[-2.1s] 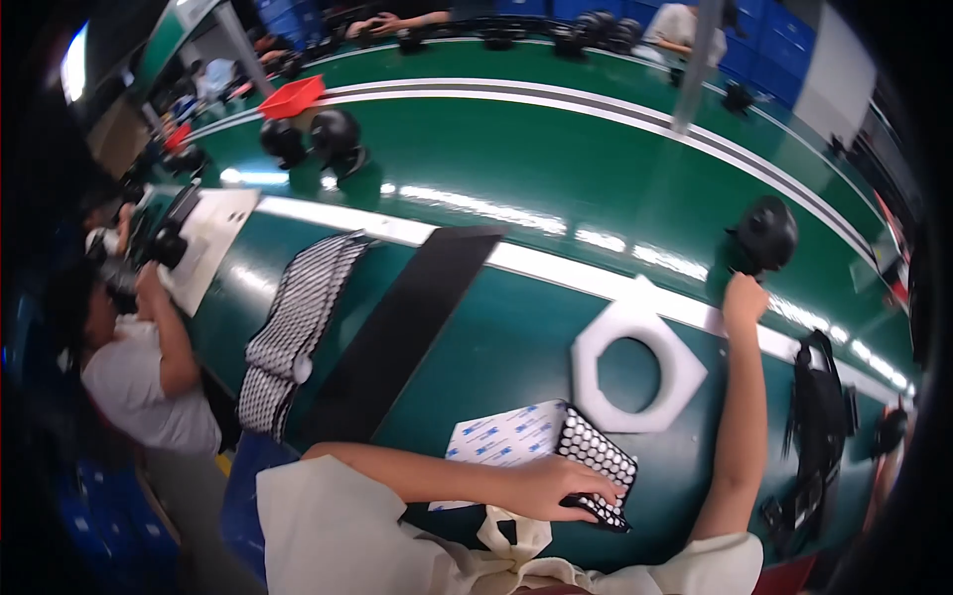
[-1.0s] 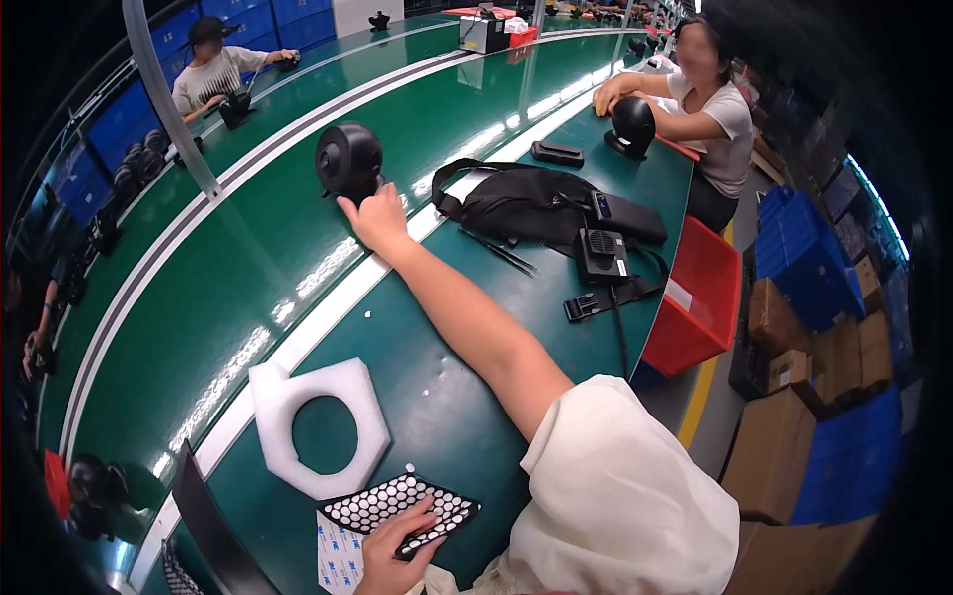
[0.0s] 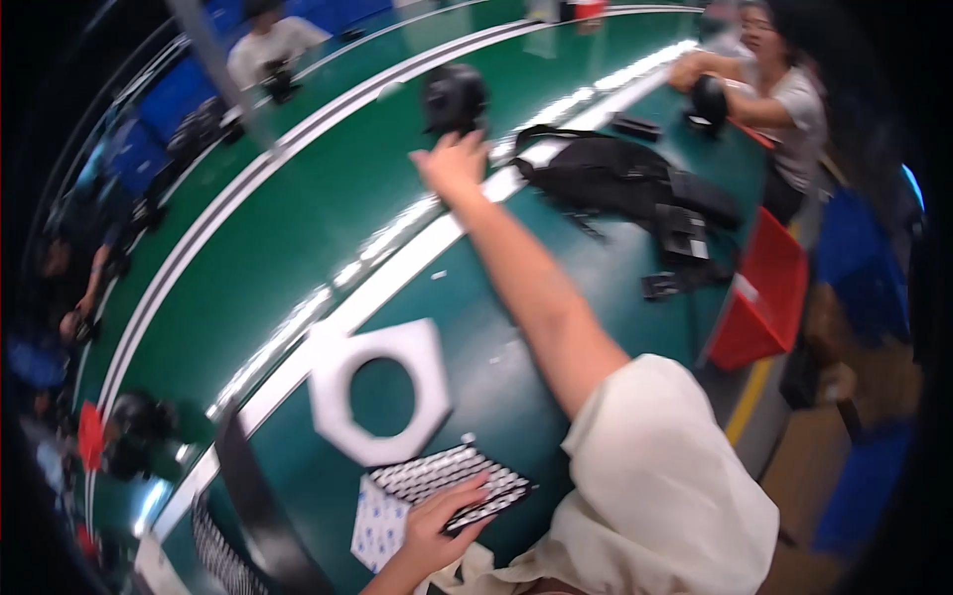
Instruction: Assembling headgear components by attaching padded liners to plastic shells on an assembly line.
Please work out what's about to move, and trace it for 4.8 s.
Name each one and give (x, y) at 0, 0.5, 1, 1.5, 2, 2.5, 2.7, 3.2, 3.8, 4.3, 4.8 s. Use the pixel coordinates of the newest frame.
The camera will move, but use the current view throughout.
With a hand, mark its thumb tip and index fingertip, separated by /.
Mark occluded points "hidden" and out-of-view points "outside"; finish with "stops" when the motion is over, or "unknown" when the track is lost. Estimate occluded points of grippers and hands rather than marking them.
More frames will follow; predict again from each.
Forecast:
left hand: (491, 519)/(488, 493) (508, 519)/(507, 485) (516, 512)/(519, 478) (512, 502)/(514, 480) (496, 509)/(510, 483) (494, 515)/(508, 487) (495, 515)/(508, 487) (493, 513)/(509, 487) (498, 512)/(514, 479) (504, 504)/(519, 479) (503, 504)/(519, 481)
right hand: (419, 155)/(462, 133) (454, 139)/(494, 111) (500, 110)/(502, 107) (498, 117)/(497, 114) (449, 164)/(452, 158) (448, 181)/(457, 170) (444, 186)/(457, 170) (453, 182)/(466, 160) (462, 169)/(460, 157) (468, 172)/(473, 165) (470, 172)/(477, 159)

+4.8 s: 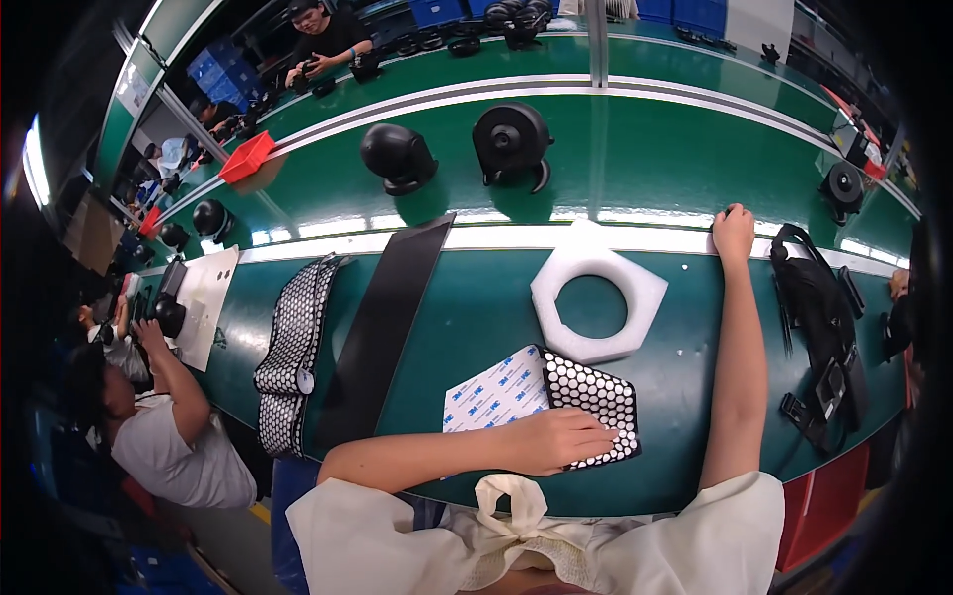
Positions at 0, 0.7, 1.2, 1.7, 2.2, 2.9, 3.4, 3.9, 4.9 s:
black round plastic shell with curved stand: (396, 156) (396, 156) (396, 156) (470, 144) (723, 89) (777, 212) (636, 250) (622, 254) (554, 289)
black and white dotted adhesive pad sheet: (555, 399) (555, 399) (555, 399) (555, 399) (563, 394) (478, 323) (543, 336) (451, 351) (505, 361)
left hand: (576, 456)/(607, 446) (577, 456)/(609, 445) (569, 456)/(609, 443) (573, 461)/(595, 439) (553, 443)/(576, 428) (413, 222)/(440, 161) (533, 271)/(535, 275) (393, 234)/(405, 245) (505, 281)/(497, 281)
right hand: (723, 214)/(732, 210) (727, 210)/(735, 203) (439, 131)/(421, 110) (440, 167)/(431, 105) (508, 131)/(594, 27) (608, 254)/(667, 144) (604, 319)/(621, 194) (629, 323)/(665, 234) (606, 324)/(592, 235)

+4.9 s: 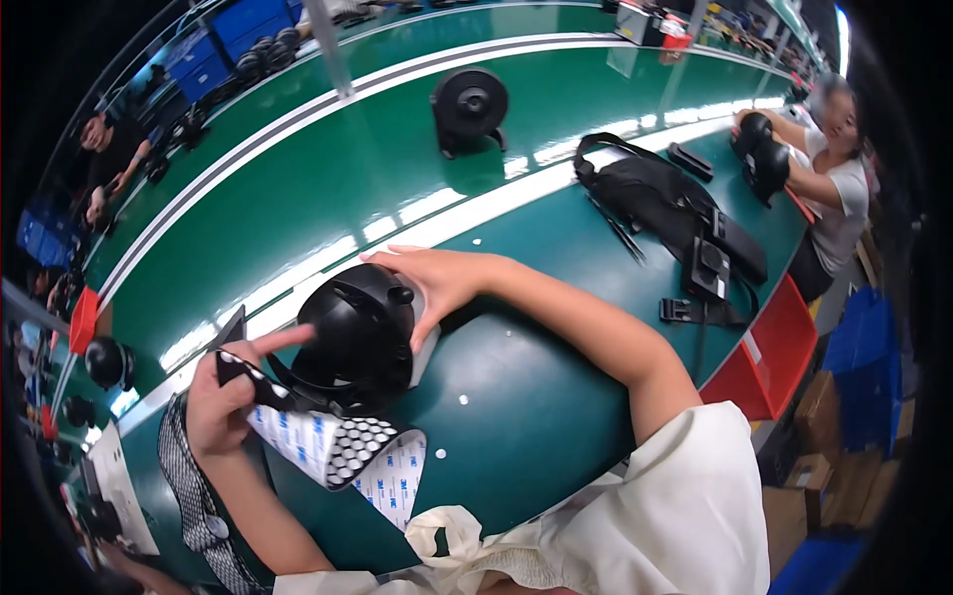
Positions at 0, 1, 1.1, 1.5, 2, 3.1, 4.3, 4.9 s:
black round plastic shell with curved stand: (354, 338) (328, 325) (328, 325) (328, 325) (328, 325) (328, 325) (307, 380) (307, 379)
black and white dotted adhesive pad sheet: (331, 443) (331, 421) (336, 424) (343, 414) (330, 441) (313, 437) (293, 449) (296, 439)
small black adhesive pad: hidden hidden hidden (363, 348) (303, 358) hidden (261, 302) (287, 318)
left hand: (263, 391)/(267, 386) (306, 412)/(285, 386) (311, 411)/(292, 385) (310, 413)/(287, 395) (309, 424)/(279, 392) (294, 427)/(283, 413) (242, 449)/(275, 435) (246, 437)/(266, 422)
right hand: (422, 346)/(366, 263) (360, 379)/(338, 351) (369, 383)/(347, 356) (368, 384)/(358, 323) (344, 407)/(283, 354) (349, 428)/(314, 451) (300, 352)/(266, 297) (319, 365)/(282, 316)

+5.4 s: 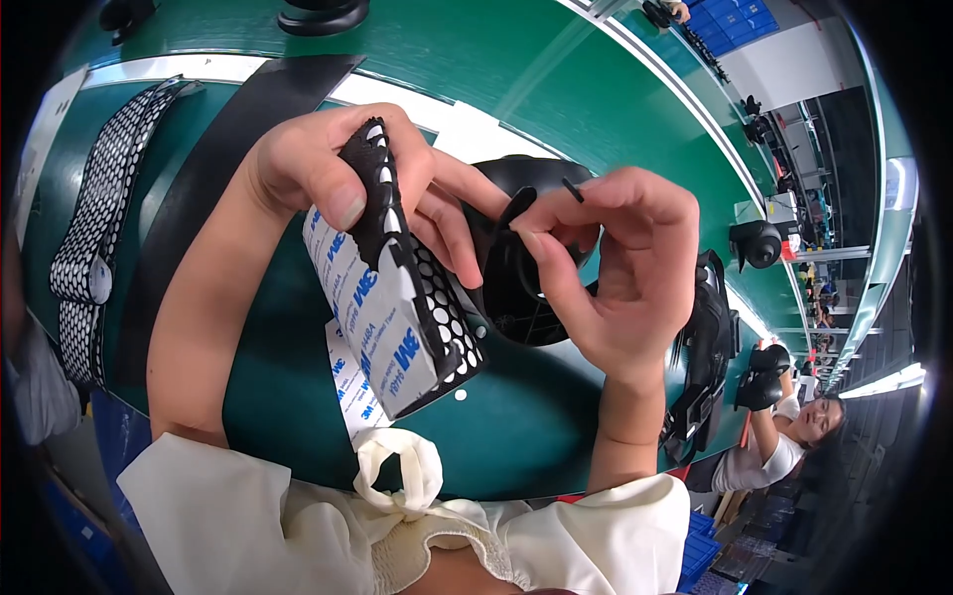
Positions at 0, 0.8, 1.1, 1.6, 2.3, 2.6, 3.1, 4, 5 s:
black round plastic shell with curved stand: (524, 253) (538, 240) (568, 241) (570, 245) (542, 236) (580, 225) (618, 245) (540, 237) (540, 238)
black and white dotted adhesive pad sheet: (390, 290) (399, 297) (427, 304) (417, 323) (489, 321) (548, 331) (564, 365) (470, 367) (477, 373)
small black adhesive pad: (572, 189) (550, 233) (671, 248) (640, 224) hidden hidden hidden hidden hidden
left hand: (324, 235)/(380, 233) (327, 232)/(381, 228) (328, 232)/(385, 249) (338, 222)/(361, 262) (447, 280)/(445, 227) (538, 314)/(552, 256) (569, 349)/(561, 303) (476, 423)/(464, 402) (478, 415)/(469, 389)
right hand: (532, 241)/(589, 184) (533, 284)/(528, 248) (671, 254)/(675, 241) (646, 238)/(642, 227) (650, 220)/(626, 217) (652, 261)/(673, 236) (619, 347)/(659, 340) (565, 326)/(607, 268) (532, 340)/(574, 282)

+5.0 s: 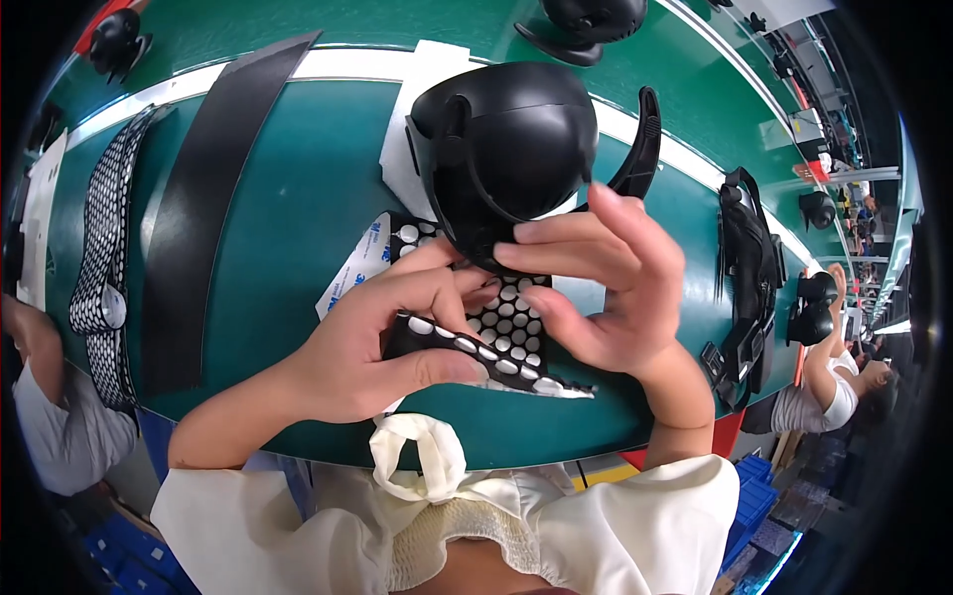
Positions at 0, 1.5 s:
left hand: (474, 377)/(462, 347) (464, 357)/(457, 330)
right hand: (531, 281)/(557, 200) (574, 263)/(587, 244)

